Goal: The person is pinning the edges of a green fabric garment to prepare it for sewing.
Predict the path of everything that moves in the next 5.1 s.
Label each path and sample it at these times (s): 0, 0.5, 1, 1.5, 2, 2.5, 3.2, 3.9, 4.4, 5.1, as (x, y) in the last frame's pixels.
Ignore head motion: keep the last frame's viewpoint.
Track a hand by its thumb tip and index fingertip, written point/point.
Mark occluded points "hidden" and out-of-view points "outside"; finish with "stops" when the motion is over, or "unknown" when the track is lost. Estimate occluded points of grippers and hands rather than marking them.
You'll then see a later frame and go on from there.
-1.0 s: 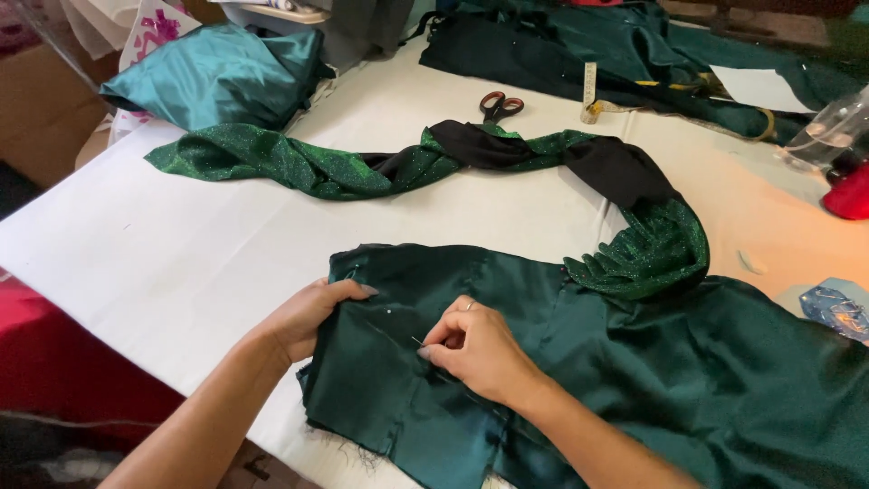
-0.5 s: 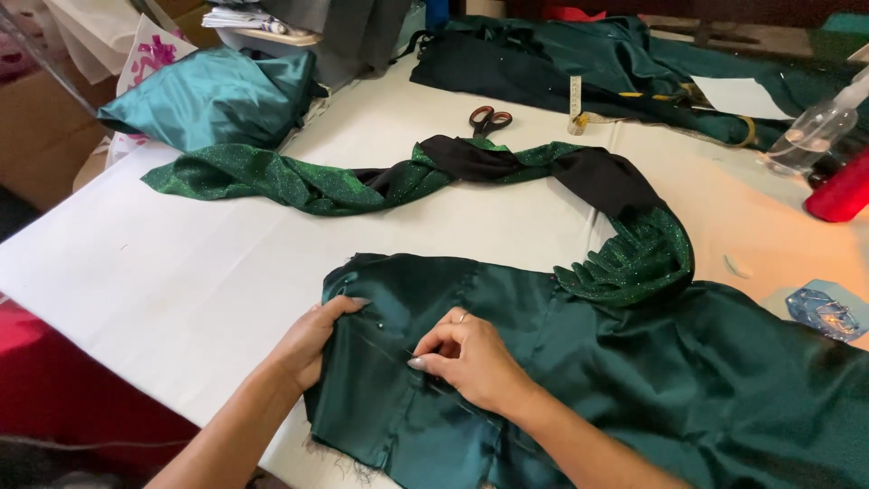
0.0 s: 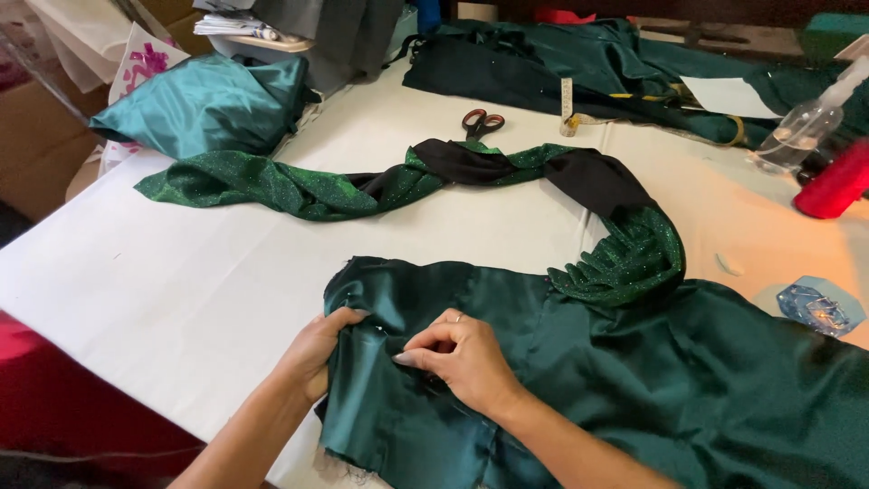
dark green satin garment: (584, 380) (564, 383) (535, 377) (538, 375) (536, 377) (507, 369) (500, 367) stops
thin metal sewing needle: (446, 352) (490, 346) (485, 359) (489, 359) (484, 360) hidden hidden hidden hidden (374, 263)
left hand: (366, 311)/(358, 316) (317, 319)/(310, 317) (302, 321)/(307, 321) (301, 323)/(310, 322) (299, 322)/(308, 321) (300, 301)/(304, 319) (307, 299)/(301, 286) (398, 308)/(394, 302) (378, 272)/(380, 267) (362, 281)/(372, 254)
right hand: (397, 358)/(406, 352) (505, 338)/(500, 325) (500, 358)/(500, 339) (502, 363)/(501, 346) (497, 360)/(500, 351) (440, 341)/(438, 333) (430, 310)/(420, 305) (429, 303)/(423, 288) (381, 284)/(376, 271) (377, 279)/(368, 276)

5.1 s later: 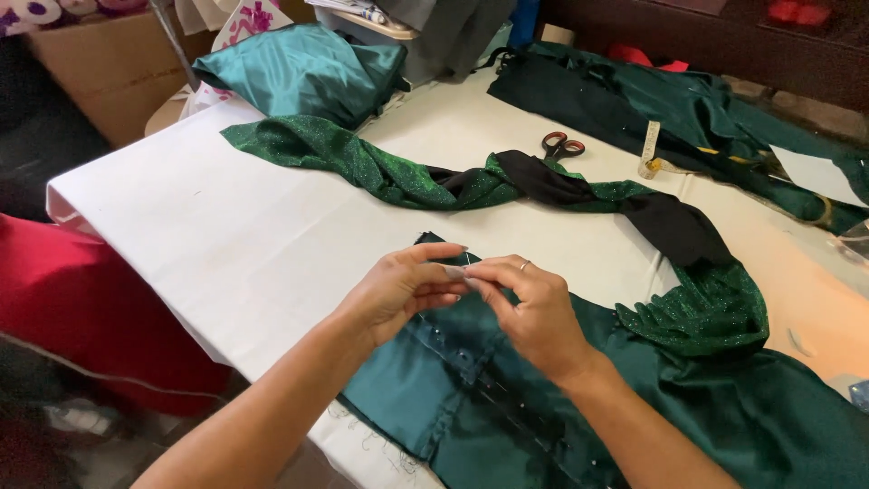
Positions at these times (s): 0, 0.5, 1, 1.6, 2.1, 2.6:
dark green satin garment: (591, 391) (590, 386) (580, 381) (578, 380) (581, 385) (637, 428)
thin metal sewing needle: (468, 261) (433, 278) (404, 292) hidden hidden hidden
left hand: (452, 275)/(461, 251) (381, 277)/(371, 279) (379, 289)/(372, 292) (376, 290)/(373, 290) (387, 287)/(384, 279) (358, 285)/(368, 278)
right hand: (474, 277)/(465, 273) (453, 273)/(448, 269) (412, 296)/(409, 288) (405, 307)/(405, 299) stops

